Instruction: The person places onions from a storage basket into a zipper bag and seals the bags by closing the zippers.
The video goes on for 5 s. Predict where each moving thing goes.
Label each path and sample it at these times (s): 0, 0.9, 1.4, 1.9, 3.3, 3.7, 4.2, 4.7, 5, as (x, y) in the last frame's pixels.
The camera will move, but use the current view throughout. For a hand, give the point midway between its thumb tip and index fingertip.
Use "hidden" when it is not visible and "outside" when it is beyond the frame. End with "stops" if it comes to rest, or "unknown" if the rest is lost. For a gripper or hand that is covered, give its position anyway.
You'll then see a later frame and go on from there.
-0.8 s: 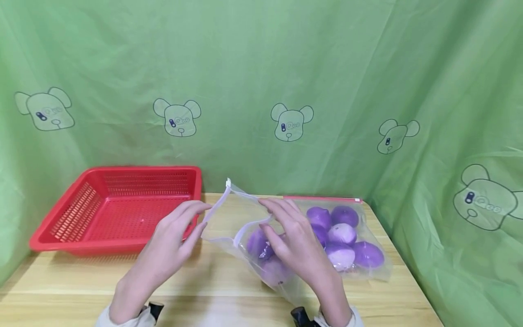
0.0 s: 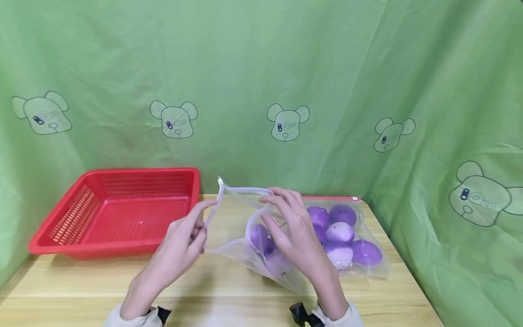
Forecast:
clear white-zipper bag with three onions: (252, 236) (240, 221) (245, 221) (248, 223) (226, 238) (221, 236) (227, 233) stops
left hand: (225, 214) (217, 207) (211, 192) (201, 194) (225, 211) (222, 209) (217, 206) (213, 204) (210, 203)
right hand: (274, 209) (286, 213) (297, 212) (324, 190) (224, 207) (225, 207) (240, 201) (244, 198) (248, 196)

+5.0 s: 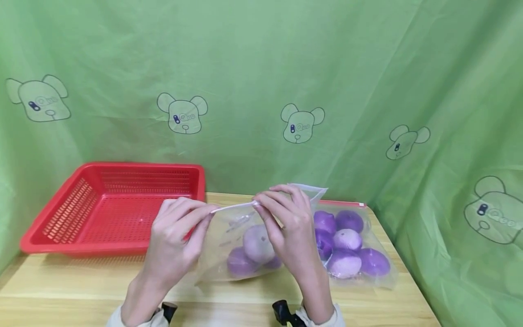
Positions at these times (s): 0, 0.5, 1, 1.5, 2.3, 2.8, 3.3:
left hand: (229, 209) (226, 207) (218, 204) (215, 202) (204, 198) (192, 192) unknown
right hand: (267, 202) (272, 200) (277, 197) (286, 194) (300, 193) (322, 192) unknown

